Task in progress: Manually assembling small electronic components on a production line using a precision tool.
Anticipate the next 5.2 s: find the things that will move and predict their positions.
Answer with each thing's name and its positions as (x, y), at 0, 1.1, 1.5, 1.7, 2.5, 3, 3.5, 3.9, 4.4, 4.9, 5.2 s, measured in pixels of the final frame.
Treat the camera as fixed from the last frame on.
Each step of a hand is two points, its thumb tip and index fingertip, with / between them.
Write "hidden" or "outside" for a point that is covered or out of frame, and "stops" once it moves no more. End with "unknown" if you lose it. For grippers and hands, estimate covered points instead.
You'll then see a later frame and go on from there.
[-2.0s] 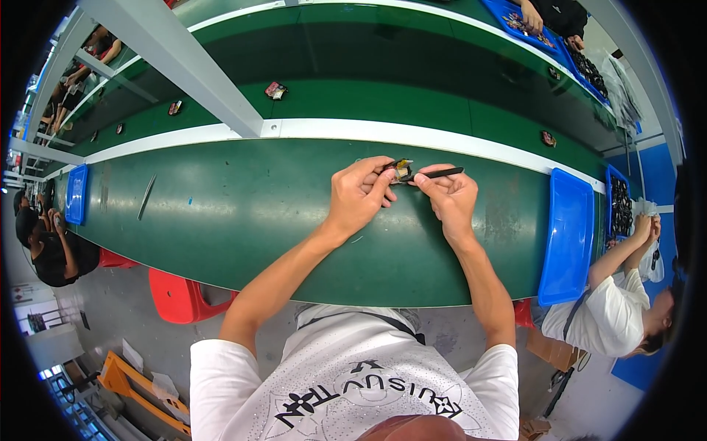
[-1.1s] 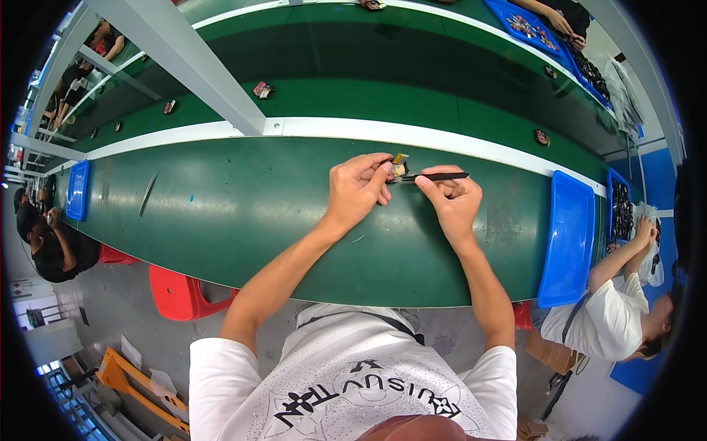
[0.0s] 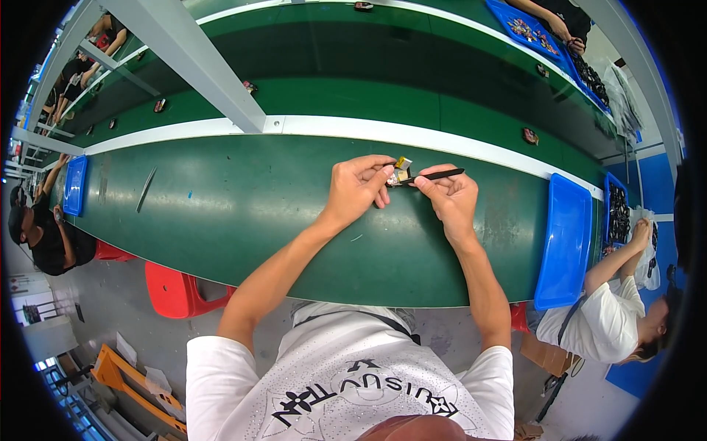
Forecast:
black tweezers: (433, 175) (435, 183) (434, 184) (433, 185) (426, 192) (426, 187) (421, 193) (418, 199) (417, 204) (412, 197) (421, 183)
small electronic module with battery: (400, 173) (404, 173) (404, 173) (404, 175) (400, 175) (396, 174) (397, 175) (396, 175) (395, 176) (394, 174) (349, 87)
left hand: (389, 168)/(393, 162) (390, 170)/(398, 164) (389, 170)/(399, 164) (390, 173)/(401, 165) (387, 170)/(396, 163) (382, 168)/(391, 162) (384, 170)/(392, 163) (383, 169)/(393, 164) (388, 178)/(392, 163) (387, 173)/(389, 164) (347, 88)/(340, 84)
right hand: (419, 180)/(423, 172) (416, 183)/(421, 180) (415, 185)/(421, 181) (414, 185)/(421, 181) (410, 188)/(418, 184) (412, 187)/(419, 181) (406, 191)/(414, 186) (404, 195)/(409, 194) (402, 196)/(404, 197) (400, 192)/(402, 192) (410, 178)/(417, 176)

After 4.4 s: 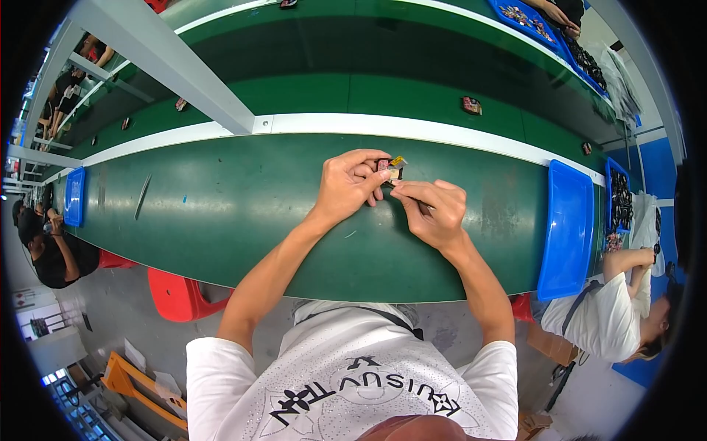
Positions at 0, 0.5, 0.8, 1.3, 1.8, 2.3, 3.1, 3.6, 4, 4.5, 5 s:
black tweezers: (415, 198) (410, 192) (419, 177) (406, 184) (407, 184) (437, 165) (417, 180) (420, 176) (422, 174) (427, 174) (429, 175)
small electronic module with battery: (391, 171) (390, 169) (340, 82) (302, 79) stops
small electronic module with battery: (472, 106) (472, 106) (472, 106) (472, 106) (458, 102) (420, 162) (376, 174) (384, 175) (384, 176) (386, 178) (391, 179)
left hand: (385, 173)/(389, 158) (384, 168)/(386, 159) (339, 83)/(332, 79) (386, 91)/(383, 81) (432, 94)/(419, 90) (386, 142)/(385, 140) (370, 165)/(371, 163) (374, 166)/(375, 163) (378, 170)/(377, 163) (380, 172)/(380, 164) (381, 169)/(384, 164)
right hand: (400, 191)/(402, 192) (398, 187)/(400, 187) (407, 172)/(414, 170) (394, 182)/(400, 179) (397, 182)/(401, 178) (417, 167)/(423, 161) (404, 181)/(411, 176) stops

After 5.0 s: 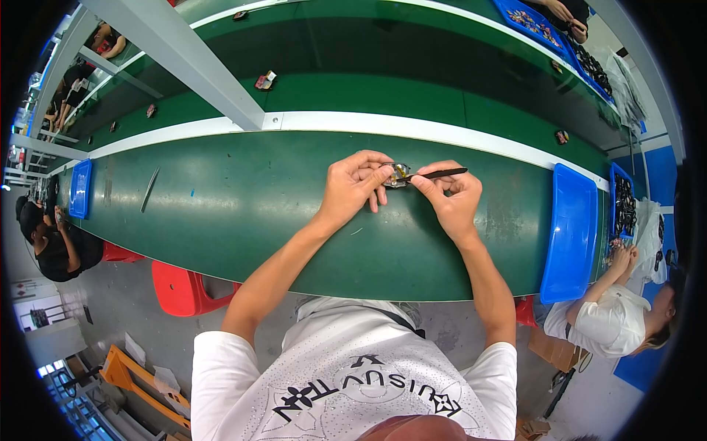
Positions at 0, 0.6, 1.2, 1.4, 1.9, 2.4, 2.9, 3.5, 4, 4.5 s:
black tweezers: (434, 174) (432, 177) (433, 179) (435, 178) (432, 178) (434, 176) (434, 177) (429, 185) (426, 190) (423, 187)

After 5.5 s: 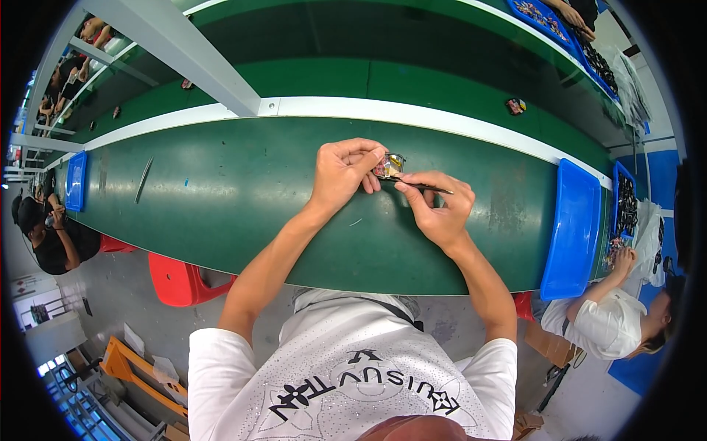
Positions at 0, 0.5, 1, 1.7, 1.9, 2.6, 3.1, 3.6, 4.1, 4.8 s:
black tweezers: (420, 186) (418, 193) (411, 196) (410, 176) (432, 156) (417, 168) (420, 169) (433, 156) (433, 164) (435, 162)
small electronic module with battery: (390, 166) (390, 163) (385, 166) (379, 154) (355, 85) (305, 63) stops
small electronic module with battery: (516, 106) (516, 106) (516, 106) (516, 106) (516, 106) (516, 106) (518, 109) (398, 171) (353, 156) (356, 155)
left hand: (381, 151)/(385, 153) (387, 165)/(388, 148) (382, 167)/(383, 157) (382, 156)/(381, 146) (360, 86)/(357, 79) (450, 81)/(446, 84) (458, 90)/(443, 88) (380, 145)/(374, 141) (382, 151)/(383, 147) (389, 156)/(390, 147)
right hand: (401, 182)/(408, 178) (400, 185)/(403, 183) (394, 188)/(397, 189) (396, 175)/(402, 169) (418, 155)/(426, 148) (407, 166)/(414, 165) (407, 168)/(414, 163) (419, 159)/(424, 152) (420, 165)/(426, 158) (419, 162)/(423, 157)

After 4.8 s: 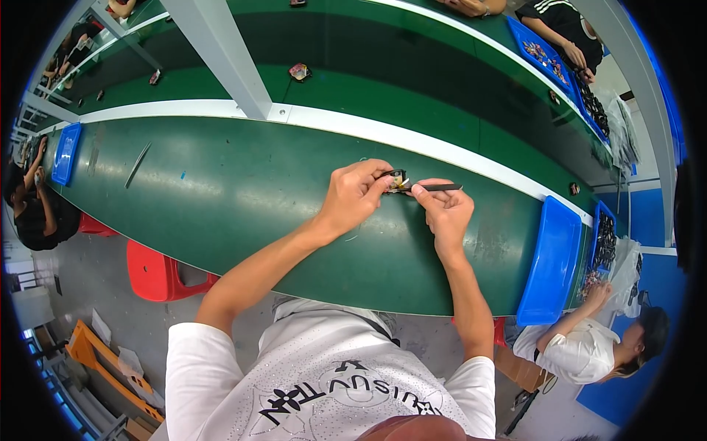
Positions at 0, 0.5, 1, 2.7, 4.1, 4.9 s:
black tweezers: (431, 189) (434, 187) (433, 188) (425, 201) (416, 218) (408, 204)
left hand: (388, 178)/(390, 169) (393, 179)/(393, 171) (390, 178)/(391, 171) (387, 173)/(392, 173) (393, 188)/(396, 178) (387, 164)/(387, 157)
right hand: (417, 187)/(420, 183) (420, 187)/(421, 184) (420, 188)/(421, 185) (408, 198)/(416, 194) (401, 209)/(403, 209) (401, 199)/(406, 198)

